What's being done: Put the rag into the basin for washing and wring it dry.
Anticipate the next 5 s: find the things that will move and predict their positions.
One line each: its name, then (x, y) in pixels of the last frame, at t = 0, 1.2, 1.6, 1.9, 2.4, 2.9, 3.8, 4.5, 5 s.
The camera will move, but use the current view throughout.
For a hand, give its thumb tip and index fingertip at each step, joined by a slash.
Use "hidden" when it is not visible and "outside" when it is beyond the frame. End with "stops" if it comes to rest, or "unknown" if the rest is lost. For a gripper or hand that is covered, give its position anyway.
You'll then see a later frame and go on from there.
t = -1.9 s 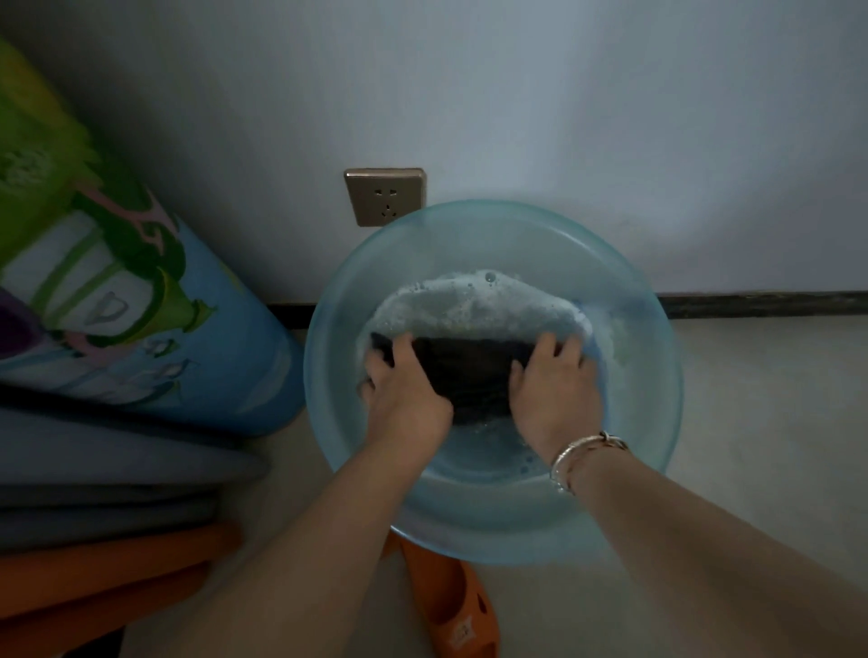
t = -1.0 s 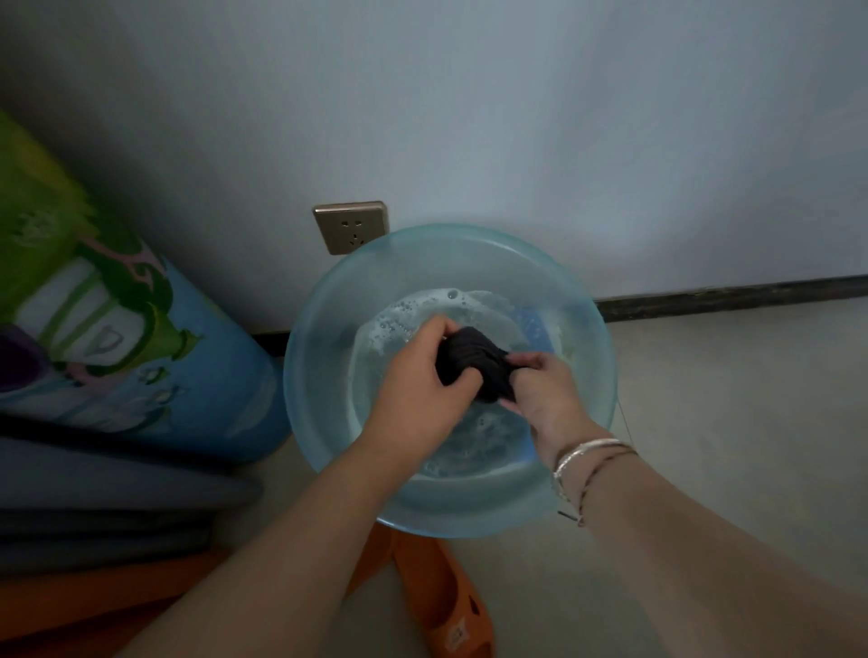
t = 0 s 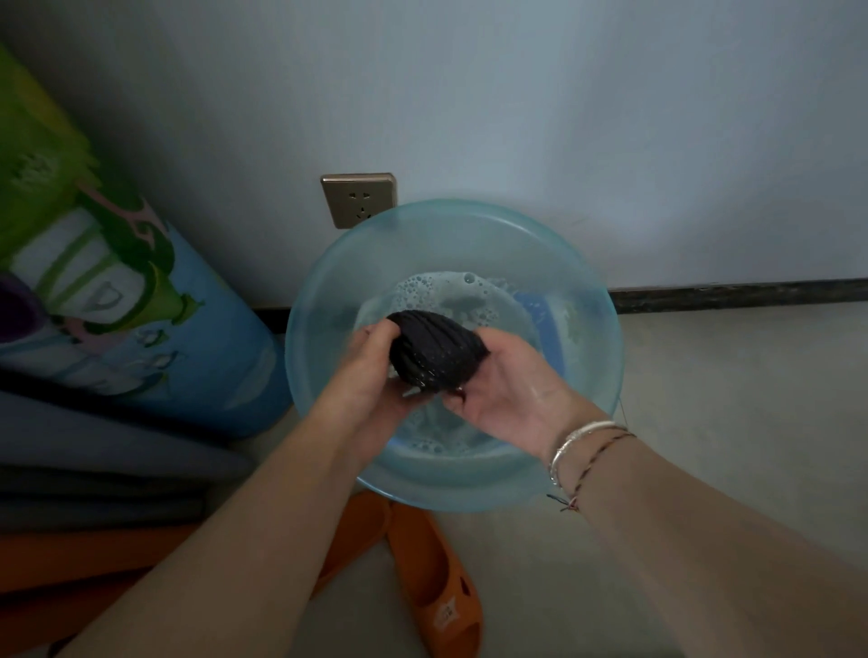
dark gray rag: (435, 350) (448, 348) (434, 370) (443, 374) (458, 379) (455, 362) (438, 376) (463, 346) (503, 231)
left hand: (410, 330)/(429, 333) (429, 355)/(453, 322) (440, 352)/(442, 346) (446, 375)/(435, 374) (478, 422)/(447, 397) (444, 377)/(449, 386) (420, 368)/(419, 361) (454, 365)/(450, 350) (467, 226)/(459, 220)
right hand: (449, 343)/(438, 341) (444, 400)/(455, 386) (426, 413)/(440, 392) (455, 365)/(452, 380) (496, 383)/(483, 373) (471, 350)/(453, 339) (432, 424)/(455, 404) (488, 336)/(475, 316) (482, 251)/(506, 217)

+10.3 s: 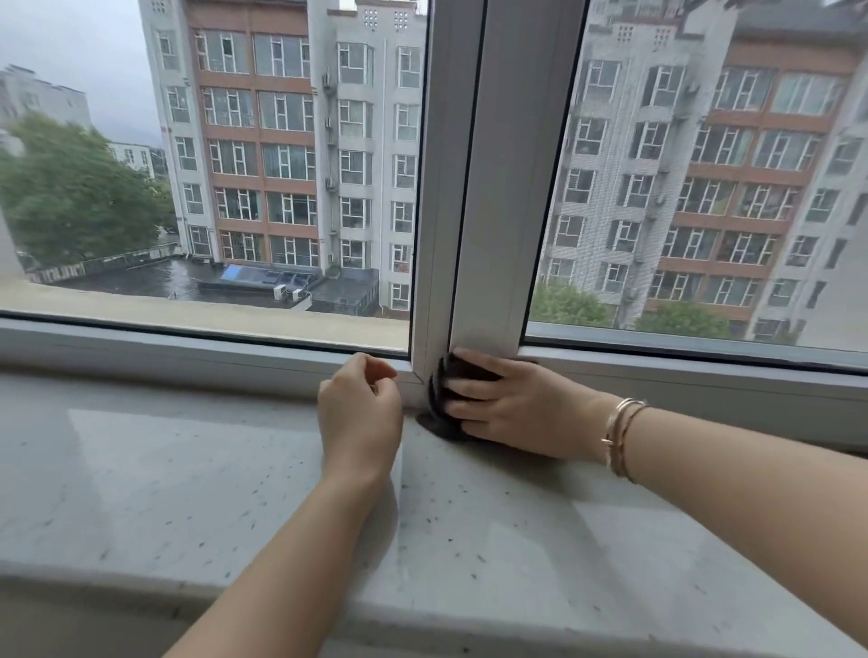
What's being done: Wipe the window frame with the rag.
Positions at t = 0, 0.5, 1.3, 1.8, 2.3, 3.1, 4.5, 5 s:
dark gray rag: (454, 397) (544, 398) (550, 387) (594, 383) (677, 390) (785, 403) outside (681, 413)
left hand: (377, 380)/(397, 374) (446, 351)/(458, 339) (467, 356)/(496, 329) (487, 362)/(503, 318) (491, 362)/(503, 312) (628, 384)/(659, 347) (632, 401)/(654, 385) (628, 393)/(645, 386)
right hand: (483, 396)/(472, 407) (590, 400)/(541, 402) (599, 392)/(551, 370) (635, 412)/(591, 375) (732, 425)/(678, 392) (850, 451)/(778, 424) outside (743, 451)/(679, 447)

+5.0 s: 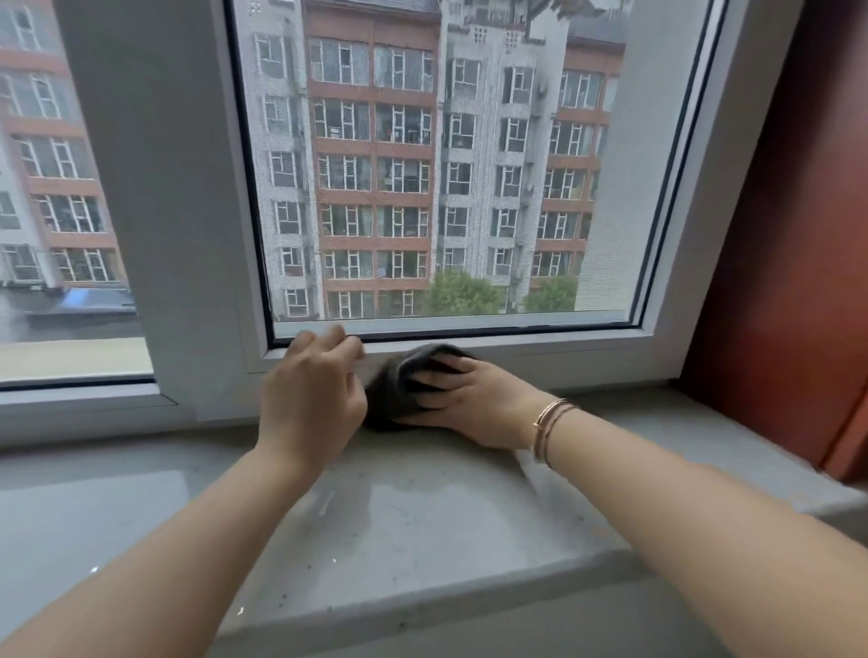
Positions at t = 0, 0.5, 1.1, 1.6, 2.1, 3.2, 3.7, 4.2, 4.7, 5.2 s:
dark gray rag: (410, 385) (478, 372) (580, 365) (569, 370) (628, 393) (602, 370) (615, 364) (647, 324) (651, 317) (725, 95)
left hand: (336, 378)/(353, 369) (326, 373)/(340, 362) (360, 360)/(382, 336) (502, 380)/(522, 346) (516, 374)/(522, 357) (506, 369)/(514, 345) (505, 377)/(517, 348) (515, 385)/(520, 361) (525, 376)/(535, 361) outside
right hand: (450, 409)/(416, 415) (513, 384)/(497, 392) (608, 381)/(576, 380) (602, 407)/(554, 362) (650, 406)/(663, 365) (610, 364)/(654, 334) (620, 351)/(659, 309) (652, 314)/(682, 264) (659, 322)/(690, 254) (717, 73)/outside

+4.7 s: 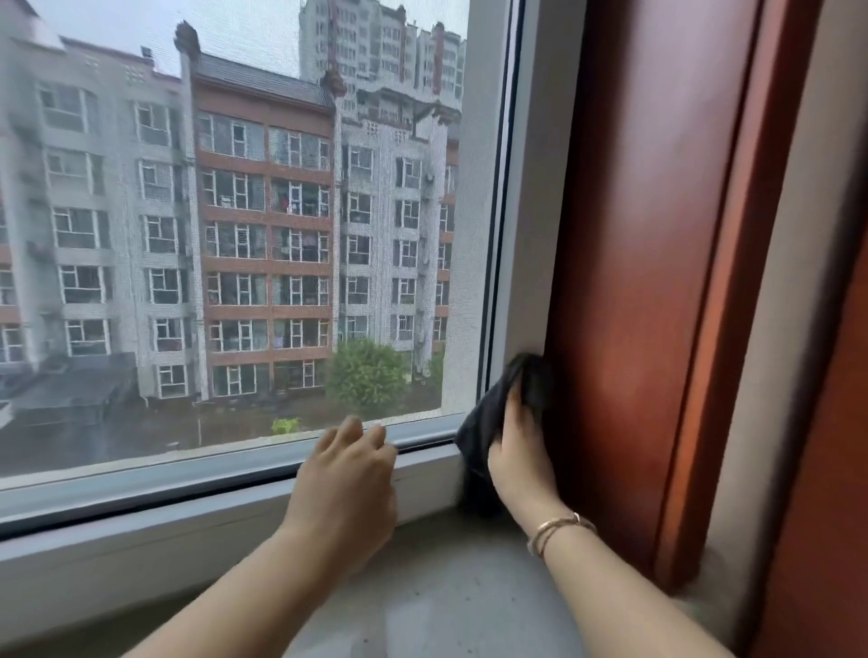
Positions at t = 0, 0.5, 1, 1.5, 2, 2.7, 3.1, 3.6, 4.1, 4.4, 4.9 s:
dark gray rag: (496, 427) (524, 244) (529, 195) (528, 221) (538, 145) (548, 55) (544, 44) outside outside outside outside
left hand: (372, 517)/(379, 501) (508, 182)/(521, 163) (506, 122)/(541, 54) (480, 82)/(548, 15) outside outside outside outside outside outside outside
right hand: (504, 431)/(521, 369) (517, 226)/(546, 154) (520, 178)/(554, 102) (522, 206)/(551, 124) (531, 133)/(563, 46) (528, 60)/outside (534, 43)/outside outside outside outside outside

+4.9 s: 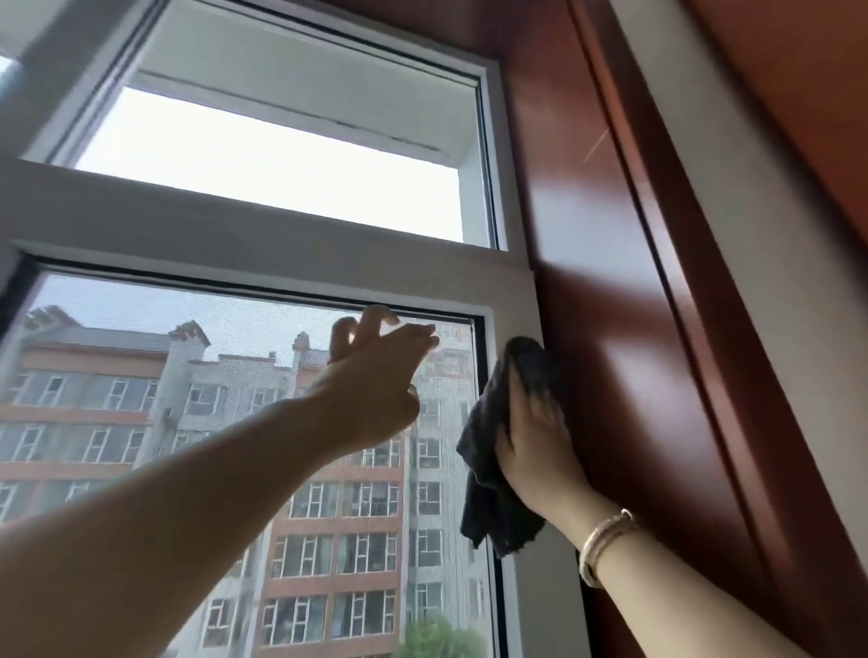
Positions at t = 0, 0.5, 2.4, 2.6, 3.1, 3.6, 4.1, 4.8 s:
dark gray rag: (505, 445) (490, 337) (41, 275) outside outside outside outside outside
left hand: (402, 381)/(444, 314) (354, 301)/(360, 246) outside outside outside outside outside outside
right hand: (496, 413)/(512, 351) (480, 310)/(487, 260) (2, 242)/outside outside outside outside outside outside

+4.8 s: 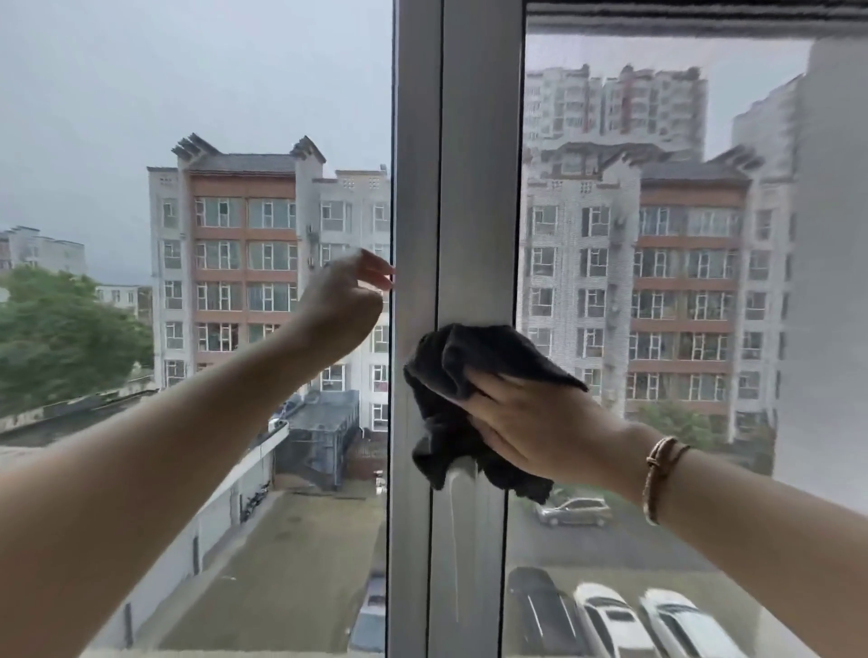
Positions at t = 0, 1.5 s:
dark gray rag: (477, 404) (512, 470)
left hand: (355, 301)/(391, 269) (478, 452)/(456, 464)
right hand: (473, 418)/(446, 375) (522, 422)/(491, 431)

